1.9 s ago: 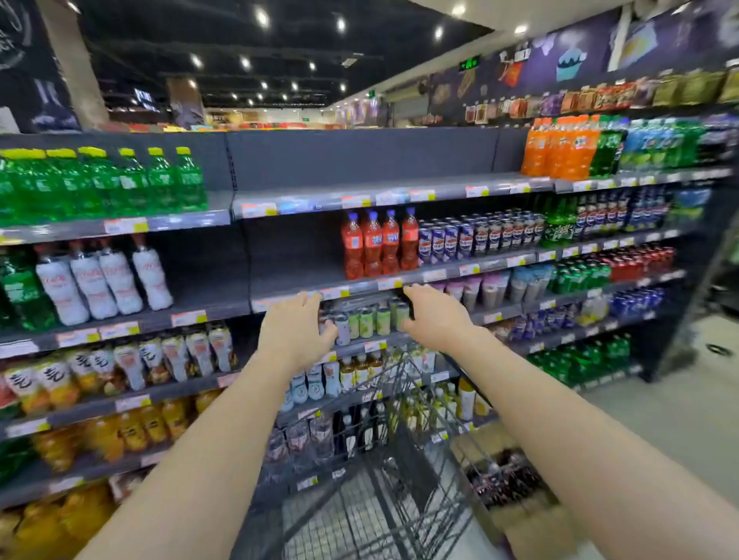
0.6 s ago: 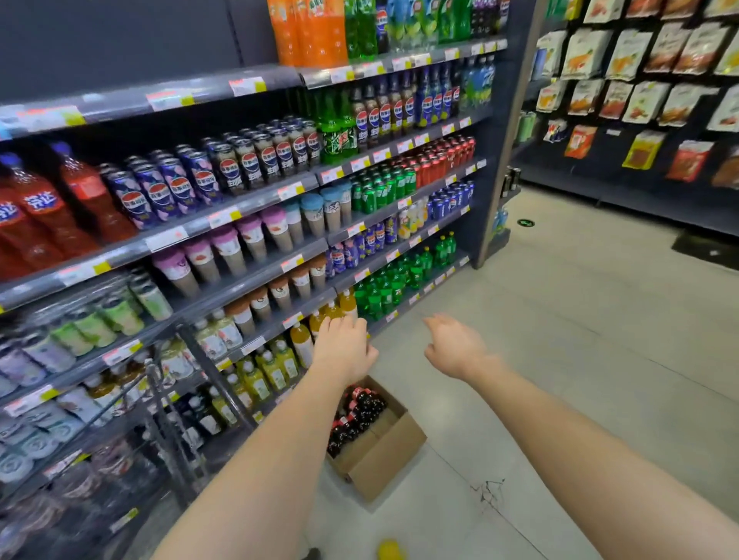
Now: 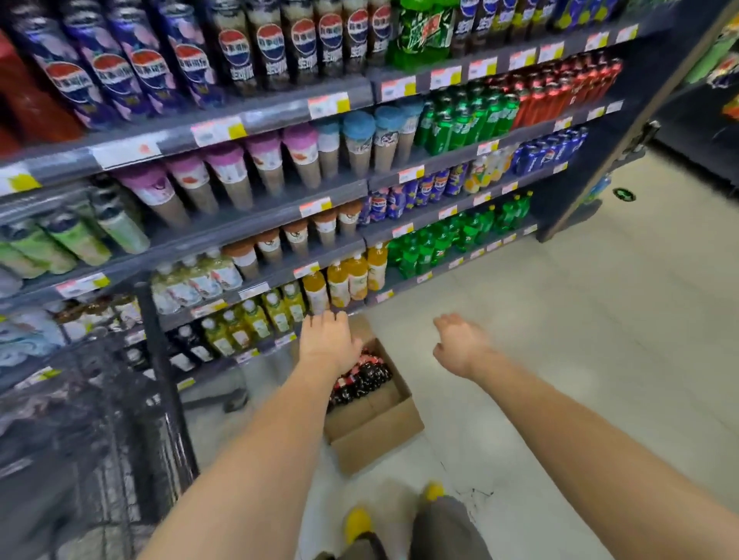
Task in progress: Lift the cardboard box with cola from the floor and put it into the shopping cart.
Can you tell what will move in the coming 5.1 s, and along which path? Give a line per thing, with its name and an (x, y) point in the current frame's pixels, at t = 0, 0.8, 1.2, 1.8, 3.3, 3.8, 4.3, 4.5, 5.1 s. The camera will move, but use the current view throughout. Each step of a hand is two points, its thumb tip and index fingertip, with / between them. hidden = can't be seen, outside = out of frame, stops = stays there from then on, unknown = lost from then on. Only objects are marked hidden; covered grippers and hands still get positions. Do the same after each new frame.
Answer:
open cardboard box of cola: (367, 398) (367, 398) (354, 390) (356, 396) (367, 377) (382, 363) (376, 364) (373, 384) (404, 513)
black-capped cola bottle: hidden (316, 391) (316, 391) (316, 397) (318, 377) (319, 359) (290, 369) (276, 388) (259, 551)
red-capped cola bottle: hidden (360, 357) (360, 357) (360, 362) (375, 335) (396, 304) (394, 295) (397, 317) (448, 466)
black-capped cola bottle: hidden (330, 377) (330, 377) (329, 382) (334, 358) (343, 335) (324, 340) (311, 364) (310, 544)
red-capped cola bottle: hidden (353, 361) (353, 361) (352, 367) (363, 340) (384, 310) (380, 308) (377, 334) (413, 509)
left hand: (354, 337)/(339, 323) (313, 362)/(301, 359) (317, 399)/(303, 393) (314, 414)/(301, 400) (311, 394)/(304, 378) (311, 382)/(306, 360) (277, 397)/(265, 370) (256, 423)/(259, 391) outside/(237, 548)
right hand: (438, 344)/(438, 326) (386, 330)/(387, 324) (386, 362)/(385, 350) (385, 366)/(385, 351) (407, 340)/(403, 325) (435, 313)/(429, 295) (443, 305)/(434, 284) (453, 328)/(444, 303) (524, 463)/(508, 427)

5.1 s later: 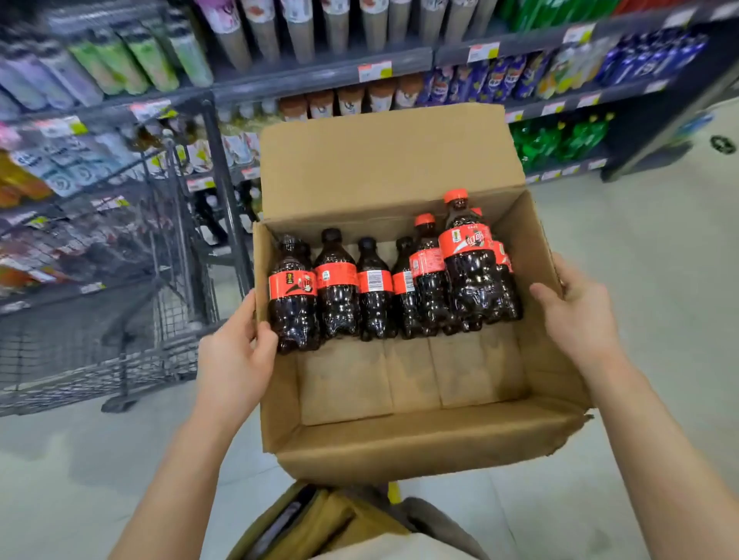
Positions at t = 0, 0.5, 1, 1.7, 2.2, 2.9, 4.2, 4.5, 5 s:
open cardboard box of cola: (413, 323) (363, 505) outside outside outside outside (118, 330) stops
black-capped cola bottle: (293, 293) (189, 502) outside outside outside outside (52, 331) (54, 332) (65, 332)
red-capped cola bottle: (468, 254) (421, 435) outside outside outside (0, 246) (135, 299) (137, 303) (130, 300)
black-capped cola bottle: (337, 283) (257, 460) outside outside outside outside (87, 323) stops
red-capped cola bottle: (430, 271) (379, 438) (201, 553) outside outside (19, 267) (143, 313) stops
left hand: (262, 324)/(276, 286) (145, 555)/(149, 488) outside outside outside outside (32, 348)/(30, 331) (33, 348)/(32, 333) (72, 326)/(42, 312)
right hand: (536, 290)/(530, 258) (506, 443)/(505, 393) (336, 552)/(326, 494) (7, 499)/outside (12, 296)/(6, 259) (80, 254)/(87, 228) (177, 302)/(184, 287) (178, 305)/(183, 293) (119, 293)/(148, 283)

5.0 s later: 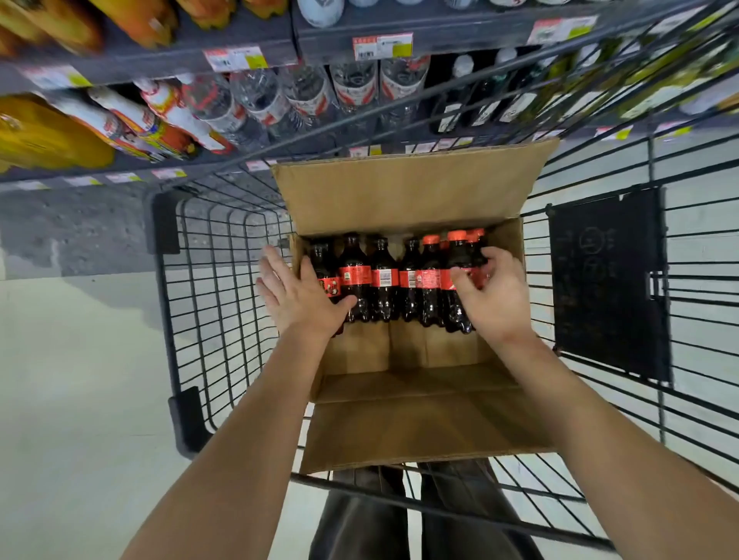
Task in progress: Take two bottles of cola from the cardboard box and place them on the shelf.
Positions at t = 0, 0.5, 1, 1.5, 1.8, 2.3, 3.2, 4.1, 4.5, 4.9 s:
black-capped cola bottle: (326, 286) (332, 290) (342, 281) (230, 291) hidden hidden hidden hidden hidden hidden
red-capped cola bottle: (461, 279) (457, 279) (449, 278) (531, 361) hidden hidden hidden hidden hidden hidden
left hand: (354, 294)/(302, 257) (352, 304)/(322, 263) (361, 295)/(330, 238) (314, 349)/(186, 132) unknown
right hand: (454, 269)/(484, 250) (431, 287)/(474, 254) (423, 301)/(452, 246) (413, 412)/(554, 200) unknown

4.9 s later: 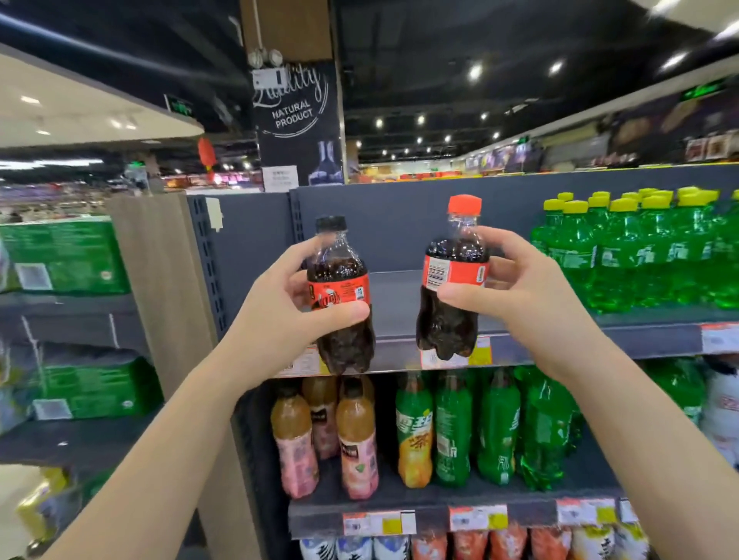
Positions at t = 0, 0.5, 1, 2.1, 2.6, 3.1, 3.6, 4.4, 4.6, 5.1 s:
black-capped cola bottle: (339, 296) (342, 272) (359, 273) (403, 264) (438, 238) (445, 251) (446, 252) (454, 252) stops
red-capped cola bottle: (454, 277) (433, 263) (454, 260) (489, 251) (496, 248) stops
left hand: (365, 312)/(340, 239) (364, 284)/(342, 222) (382, 284)/(358, 228) (425, 274)/(403, 222) (462, 248)/(438, 194) (466, 262)/(440, 233) (473, 260)/(440, 235) (454, 252)/(439, 223) (480, 287)/(471, 250) outside
right hand: (444, 298)/(457, 237) (419, 278)/(437, 229) (441, 272)/(455, 229) (478, 260)/(507, 231) (488, 274)/(500, 259) (540, 294)/(535, 278) (538, 304)/(532, 289) (527, 280)/(511, 263) (548, 296)/(532, 266) outside

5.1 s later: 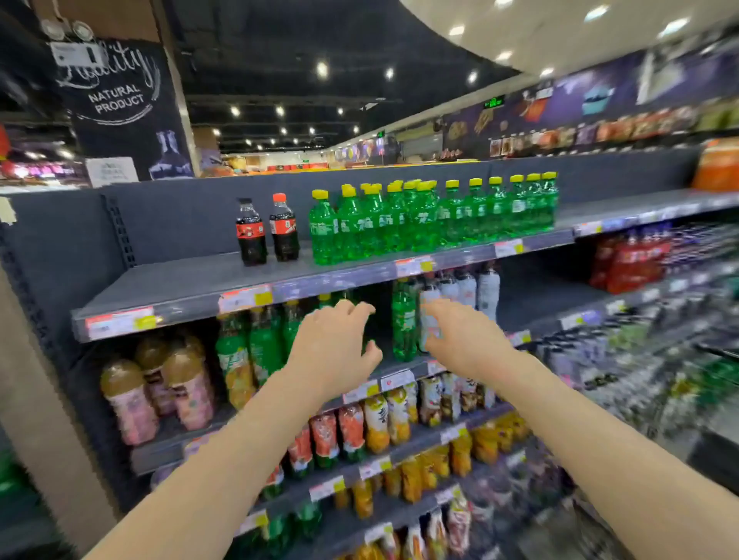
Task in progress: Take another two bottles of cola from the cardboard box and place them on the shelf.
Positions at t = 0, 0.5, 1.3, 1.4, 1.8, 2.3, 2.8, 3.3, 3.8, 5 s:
black-capped cola bottle: hidden hidden hidden hidden (679, 549) (679, 549) (679, 549) (670, 547) (679, 517) outside
red-capped cola bottle: hidden hidden hidden hidden (699, 545) (699, 545) (699, 545) (693, 549) (698, 516) outside
left hand: (376, 339)/(373, 303) outside outside outside outside/(727, 478) (710, 496)/(686, 496) (688, 532)/(653, 530) (690, 550)/(650, 544) (700, 520)/(655, 509) outside
right hand: (429, 333)/(423, 300) outside outside outside outside (731, 475)/(719, 474) (695, 521)/(690, 509) (705, 544)/(682, 517) (705, 512)/(682, 486) outside

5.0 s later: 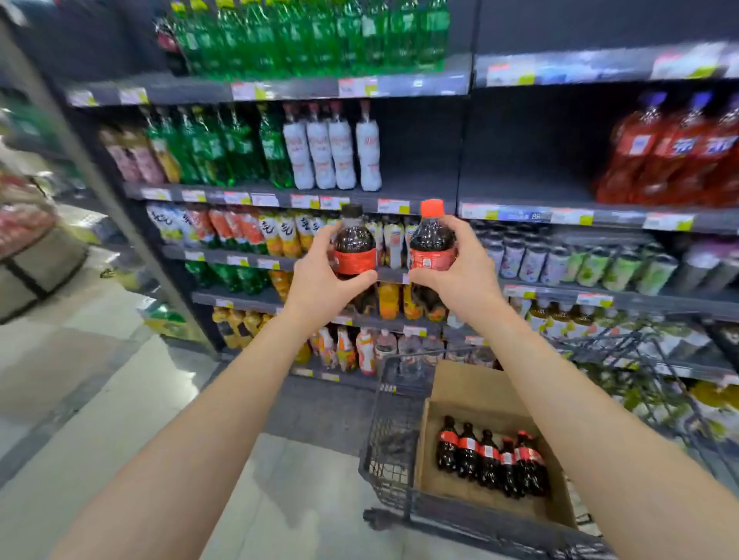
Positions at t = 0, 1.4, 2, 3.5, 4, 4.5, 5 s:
black-capped cola bottle: (354, 257) (32, 66) (68, 34) (126, 40) (137, 42) (135, 42) (102, 29)
red-capped cola bottle: (432, 257) (80, 52) (105, 29) (145, 37) (140, 36) (138, 36) (119, 32)
left hand: (374, 271)/(345, 222) (53, 76)/(19, 36) (84, 43)/(61, 7) (140, 51)/(125, 18) (148, 54)/(136, 17) (147, 54)/(129, 18) (118, 44)/(119, 27)
right hand: (407, 275)/(434, 219) (74, 66)/(81, 20) (105, 41)/(117, 8) (158, 53)/(169, 33) (158, 53)/(165, 35) (157, 53)/(166, 37) (149, 49)/(157, 36)

